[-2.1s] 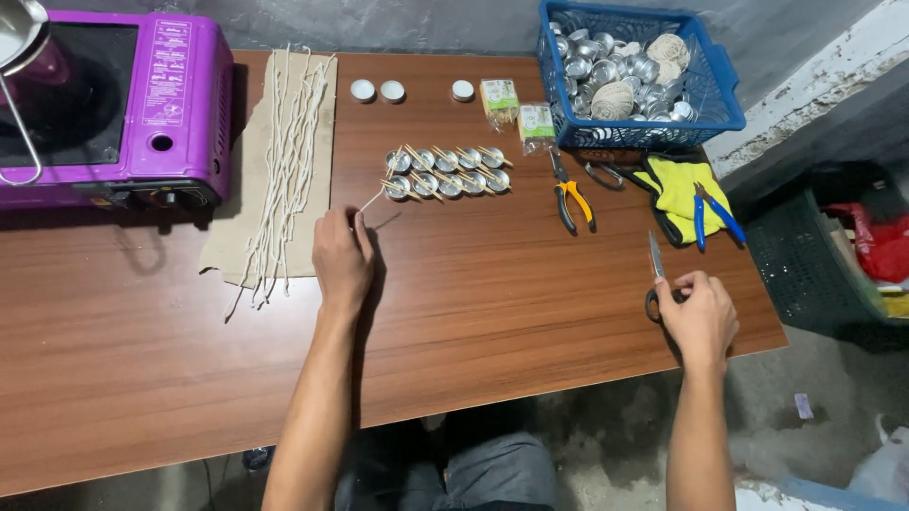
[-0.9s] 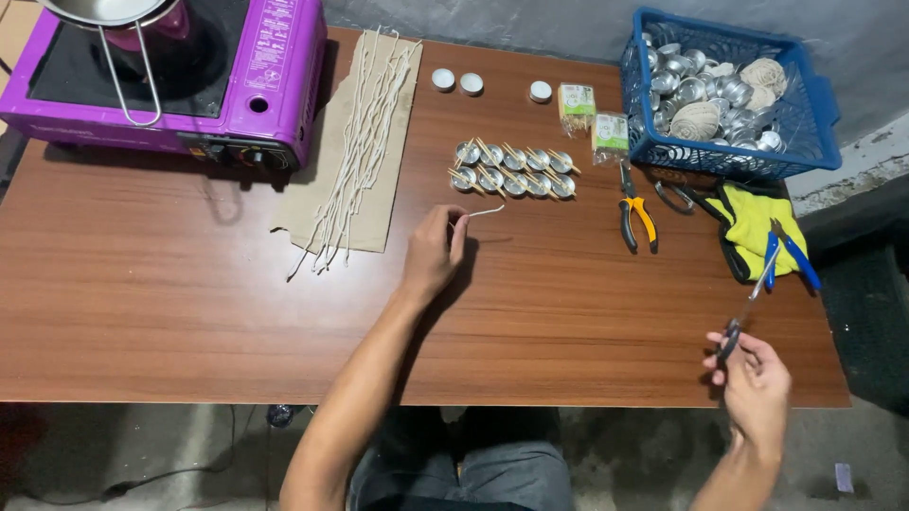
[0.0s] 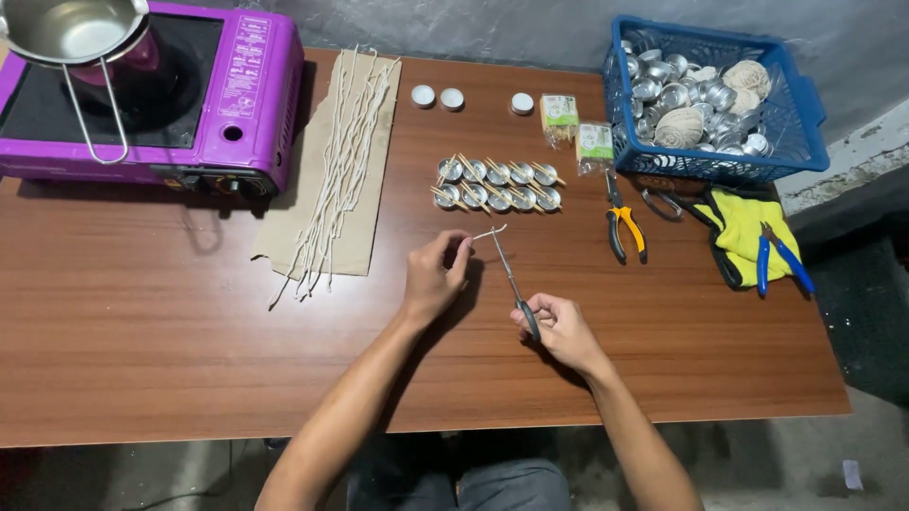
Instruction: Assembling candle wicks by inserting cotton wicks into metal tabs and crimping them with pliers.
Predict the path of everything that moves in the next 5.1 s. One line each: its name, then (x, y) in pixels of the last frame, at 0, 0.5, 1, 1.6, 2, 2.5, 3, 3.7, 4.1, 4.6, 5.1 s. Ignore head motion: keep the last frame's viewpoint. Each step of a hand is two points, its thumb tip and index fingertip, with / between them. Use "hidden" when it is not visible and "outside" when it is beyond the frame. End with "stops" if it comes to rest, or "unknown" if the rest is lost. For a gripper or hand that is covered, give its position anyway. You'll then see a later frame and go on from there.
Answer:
black-handled scissors: (517, 292) (517, 291) (517, 289) (517, 289) (518, 289) (518, 288) (519, 288) (518, 289) (530, 285) (595, 274) (672, 307)
white cotton wick length: (486, 234) (497, 245) (498, 247) (497, 247) (496, 248) (498, 247) (500, 248) (492, 250) (491, 249) (478, 255) (469, 250)
left hand: (470, 243)/(472, 241) (481, 254)/(482, 251) (481, 255)/(483, 252) (481, 254)/(482, 250) (481, 254)/(483, 250) (482, 256)/(485, 252) (485, 255)/(484, 252) (484, 256)/(483, 254) (481, 254)/(479, 251) (468, 259)/(467, 259) (456, 249)/(449, 256)
right hand: (511, 314)/(519, 321) (512, 312)/(520, 321) (512, 312)/(521, 320) (514, 317)/(520, 321) (515, 318)/(519, 322) (513, 316)/(518, 322) (513, 314)/(521, 325) (512, 315)/(524, 324) (522, 314)/(530, 317) (604, 307)/(616, 298) (681, 333)/(693, 325)

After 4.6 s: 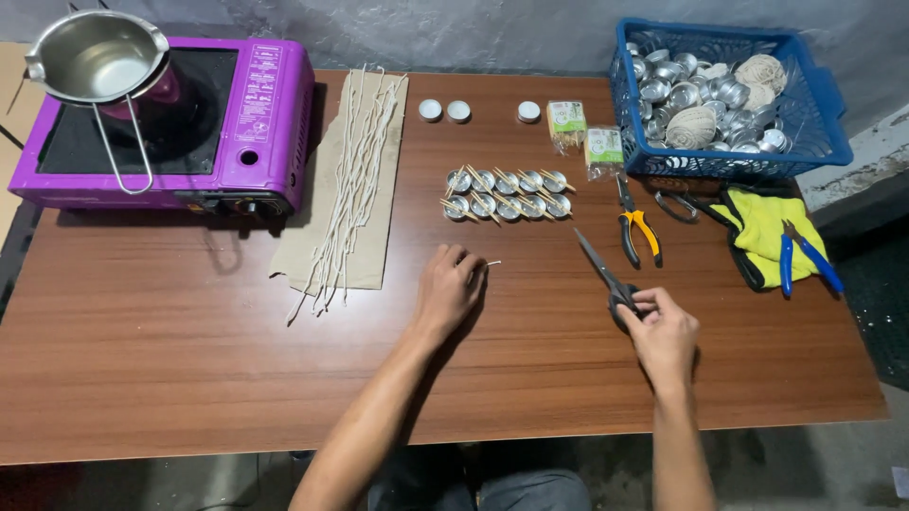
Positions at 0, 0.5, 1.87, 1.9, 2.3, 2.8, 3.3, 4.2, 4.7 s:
black-handled scissors: (611, 280) (694, 309) stops
white cotton wick length: (491, 264) (483, 259) (403, 228) stops
left hand: (482, 268)/(481, 268) (469, 259)/(463, 266) (400, 238)/(394, 239) (401, 239)/(395, 238) (411, 237)/(400, 235) stops
right hand: (622, 312)/(634, 302) (703, 337)/(716, 328) (696, 305)/(703, 302) (690, 297)/(697, 295) (519, 201)/(520, 195) (470, 181)/(475, 180) (465, 184)/(471, 183) (470, 182)/(476, 179) (475, 180)/(483, 178)

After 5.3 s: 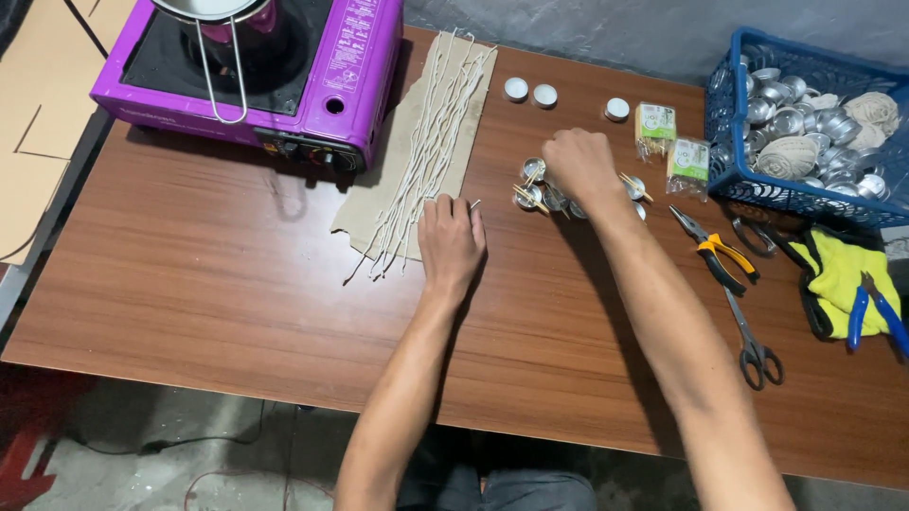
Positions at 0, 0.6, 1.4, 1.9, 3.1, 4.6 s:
short white wick piece: hidden (593, 251) (636, 266) (606, 277) (597, 278) (583, 259)
left hand: (476, 216)/(466, 212) (476, 215)/(466, 211) (505, 224)/(500, 216) (575, 280)/(576, 270) (572, 280)/(574, 277) (565, 260)/(562, 259)
right hand: (548, 171)/(559, 164) (601, 258)/(609, 259) (633, 272)/(634, 268) (602, 274)/(600, 266) (592, 276)/(586, 273) (668, 163)/(658, 153)

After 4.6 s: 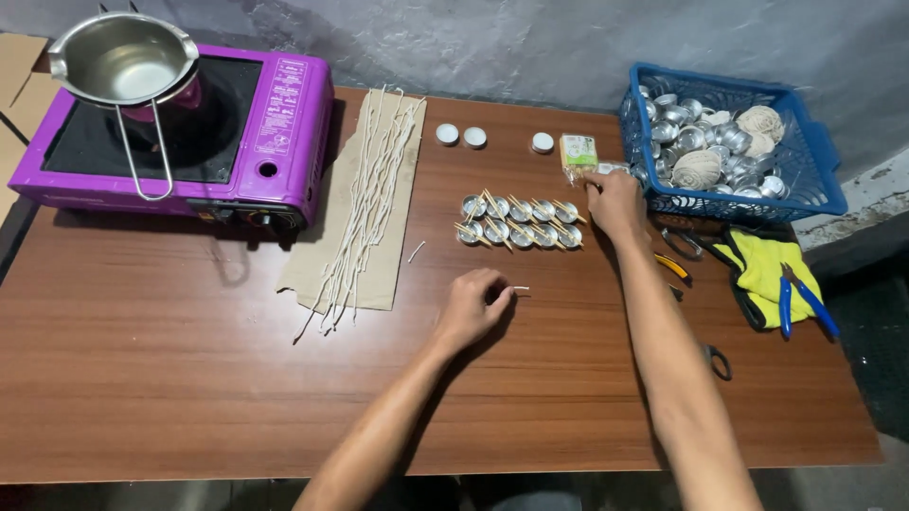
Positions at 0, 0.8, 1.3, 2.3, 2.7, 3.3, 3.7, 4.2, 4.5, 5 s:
pair of wooden toothpicks: hidden hidden hidden (592, 170) (591, 172) (590, 169) (599, 177) (588, 271) (593, 293) (584, 285)
right hand: (594, 186)/(584, 178) (580, 180)/(586, 181) (586, 180)/(594, 184) (596, 180)/(599, 182) (597, 187)/(601, 187) (595, 178)/(599, 176) (606, 183)/(611, 185) (611, 280)/(608, 275) (595, 303)/(610, 297) (582, 302)/(596, 293)

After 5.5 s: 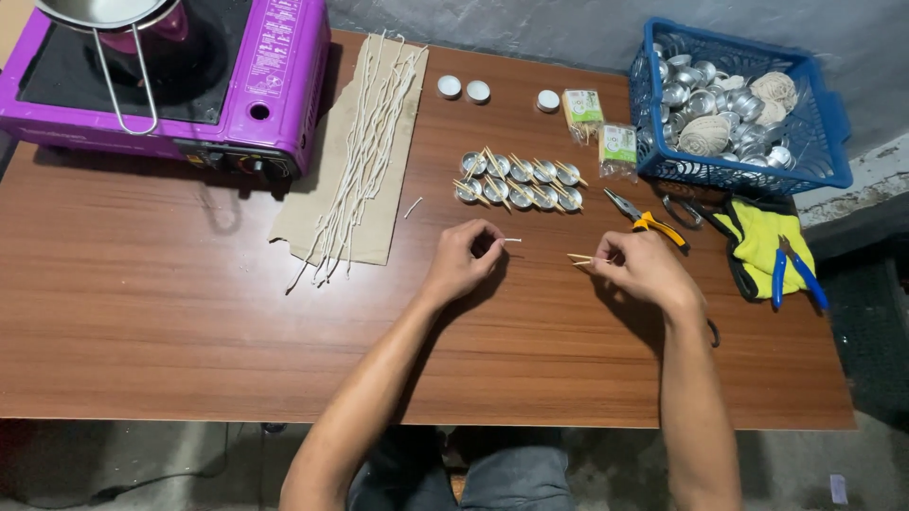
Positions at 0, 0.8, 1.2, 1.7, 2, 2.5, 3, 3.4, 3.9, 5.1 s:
short white wick piece: (511, 240) (515, 245) (518, 250) (522, 249) (521, 249) (518, 248) (517, 248) (528, 254) stops
pair of wooden toothpicks: (584, 260) (519, 241) (512, 244) (515, 244) (517, 246) (514, 246) (516, 246) (528, 253) stops
left hand: (501, 241)/(501, 238) (506, 249)/(502, 251) (510, 254)/(503, 254) (512, 257)/(504, 258) (511, 258)/(503, 258) (509, 256)/(500, 256) (513, 258)/(503, 258) (517, 262)/(525, 253) (520, 263)/(531, 256) (505, 265)/(512, 259)
right hand: (589, 272)/(602, 273) (529, 252)/(534, 254) (522, 258)/(525, 260) (522, 257)/(528, 260) (522, 258)/(526, 260) (522, 257)/(513, 254) (521, 257)/(513, 252) (534, 252)/(529, 247) (534, 254)/(529, 248) (532, 261)/(528, 252)

